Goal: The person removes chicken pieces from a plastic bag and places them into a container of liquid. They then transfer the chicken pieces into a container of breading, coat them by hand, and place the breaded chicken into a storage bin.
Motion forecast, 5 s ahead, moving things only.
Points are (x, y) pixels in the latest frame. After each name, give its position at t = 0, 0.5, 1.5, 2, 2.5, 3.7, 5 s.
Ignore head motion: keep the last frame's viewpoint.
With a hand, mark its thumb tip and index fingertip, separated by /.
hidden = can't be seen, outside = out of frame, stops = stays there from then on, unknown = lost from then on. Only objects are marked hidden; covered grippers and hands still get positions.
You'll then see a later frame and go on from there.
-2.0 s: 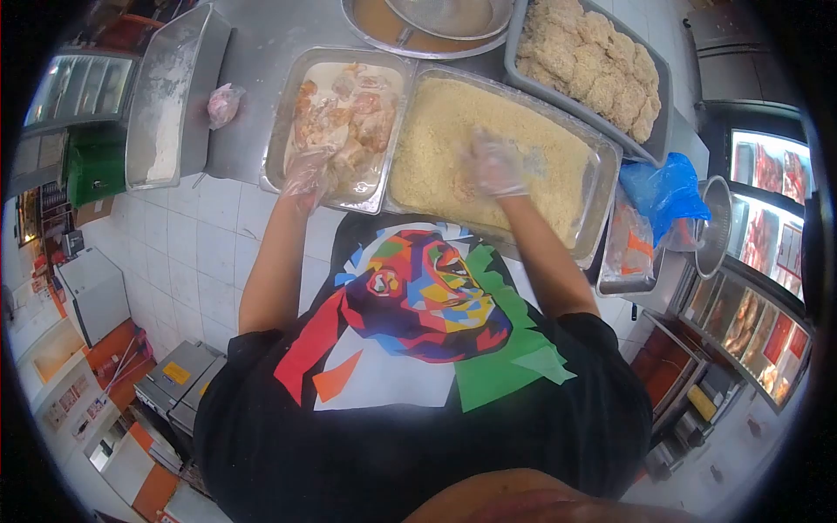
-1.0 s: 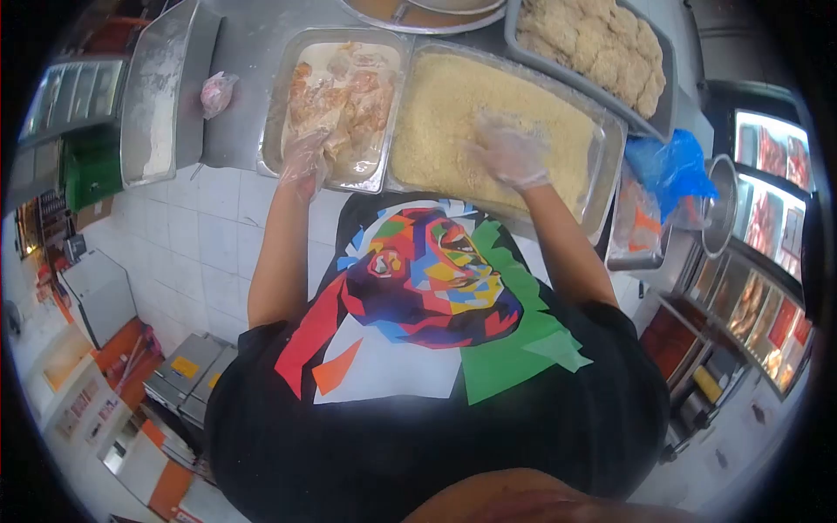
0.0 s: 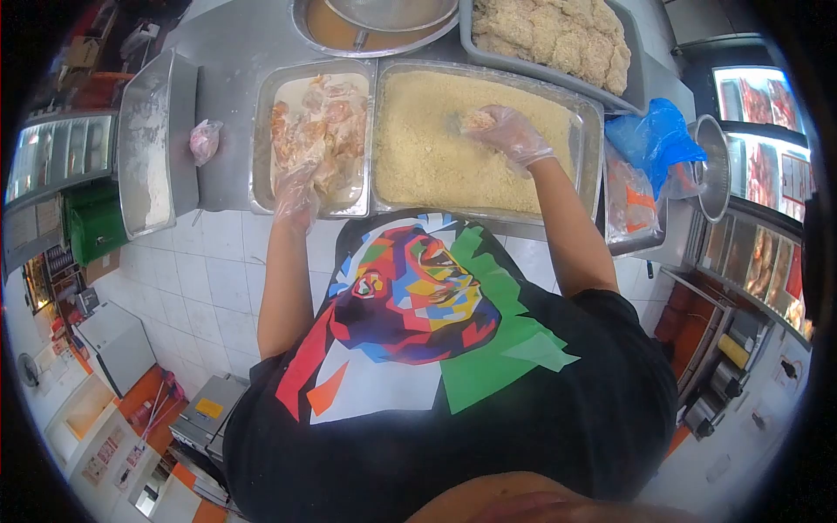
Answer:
chicken piece: (477, 122) (466, 153) (465, 164) hidden hidden (568, 27) hidden
chicken piece: hidden hidden hidden hidden hidden (292, 163) (410, 144)
left hand: (315, 162)/(316, 155) (316, 163)/(320, 159) (308, 167)/(311, 160) (307, 163)/(313, 157) (302, 165)/(305, 158) (300, 155)/(299, 145) (401, 138)/(386, 117)
right hand: (467, 136)/(473, 119) (511, 159)/(514, 159) (462, 158)/(461, 140) (474, 154)/(479, 142) (434, 157)/(446, 125) (562, 36)/(557, 20) (535, 31)/(520, 29)

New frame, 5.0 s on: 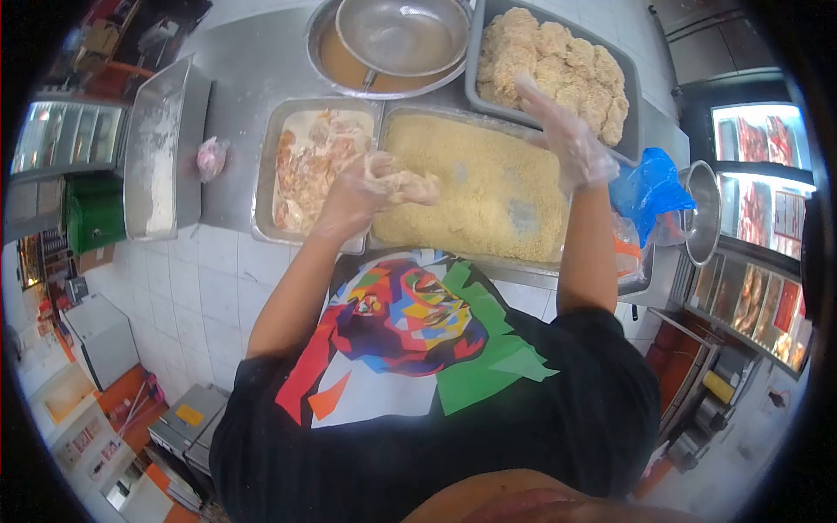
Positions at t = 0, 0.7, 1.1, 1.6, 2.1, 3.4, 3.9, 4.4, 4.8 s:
chicken piece: (408, 187) (432, 196) (428, 171) (451, 187) (429, 166) hidden (463, 186) (456, 194) (451, 201)
left hand: (400, 186)/(388, 163) (304, 204)/(300, 188) (311, 195)/(308, 191) (307, 196)/(312, 185) (300, 193)/(301, 173) (301, 189)/(304, 168) (295, 180)/(298, 167) (305, 192)/(304, 171) (304, 190)/(297, 163)
right hand: (535, 93)/(522, 86) (405, 154)/(407, 123) (409, 174)/(417, 162) (447, 205)/(444, 177) (457, 184)/(468, 177) (421, 182)/(439, 156) (457, 200)/(468, 188) (420, 180)/(440, 155) (447, 187)/(456, 181)

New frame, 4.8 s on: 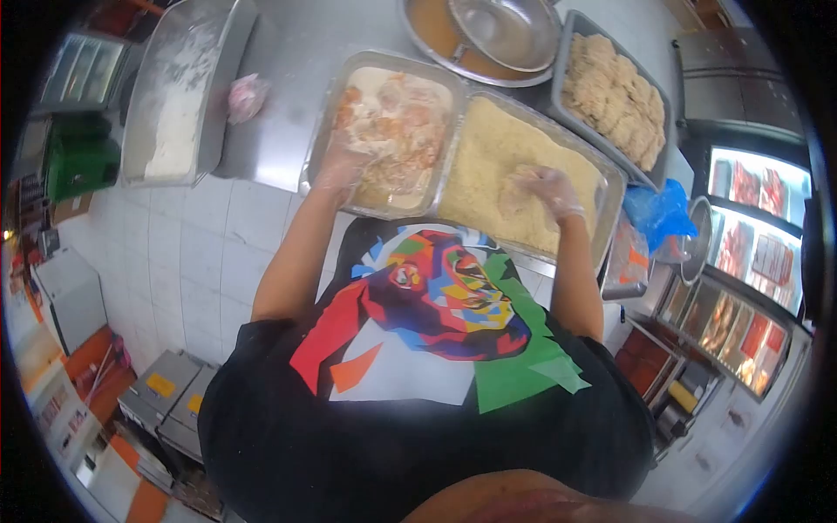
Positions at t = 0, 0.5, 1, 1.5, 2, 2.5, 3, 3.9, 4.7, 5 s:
chicken piece: (515, 192) (516, 203) (517, 213) (554, 198) (637, 95) hidden hidden hidden hidden hidden
chicken piece: hidden hidden hidden hidden (352, 145) (379, 121) (504, 194) (526, 177) (512, 167) (507, 164)
left hand: (380, 151)/(369, 121) (379, 136)/(379, 126) (374, 141)/(373, 131) (376, 159)/(371, 132) (368, 157)/(360, 128) (402, 134)/(400, 112) (503, 145)/(498, 136) (365, 150)/(359, 144) (389, 151)/(388, 142) (379, 162)/(390, 141)
right hand: (519, 179)/(522, 175) (499, 170)/(515, 156) (519, 220)/(526, 206) (561, 207)/(563, 194) (634, 115)/(636, 115) (469, 199)/(478, 173) (532, 193)/(541, 185) (519, 191)/(526, 165) (492, 147)/(509, 134) (505, 150)/(511, 144)

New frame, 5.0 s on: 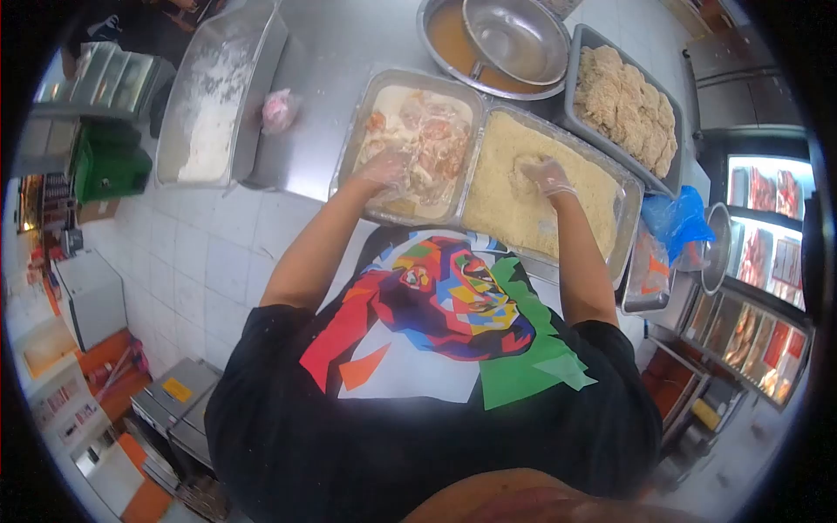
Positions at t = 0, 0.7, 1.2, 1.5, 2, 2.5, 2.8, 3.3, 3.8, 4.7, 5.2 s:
chicken piece: (527, 177) hidden hidden hidden hidden (553, 179) (547, 189) (539, 203) (591, 179) hidden hidden
chicken piece: hidden hidden hidden hidden hidden (361, 170) (377, 159) (368, 164) (368, 169) (415, 155) (518, 191)
left hand: (405, 173)/(416, 154) (406, 171)/(409, 158) (486, 163)/(485, 147) (488, 163)/(488, 148) (393, 172)/(390, 156) (392, 180)/(383, 160) (409, 170)/(400, 154) (393, 166)/(389, 157) (397, 167)/(392, 157) (460, 173)/(454, 147) (448, 153)/(435, 130)
right hand: (524, 162)/(530, 157) (510, 185)/(525, 166) (530, 187)/(539, 183) (510, 202)/(522, 197) (516, 165)/(535, 150) (551, 191)/(551, 178) (534, 172)/(546, 161) (539, 201)/(543, 195) (591, 188)/(593, 159) (639, 134)/(649, 110) (554, 179)/(555, 175)

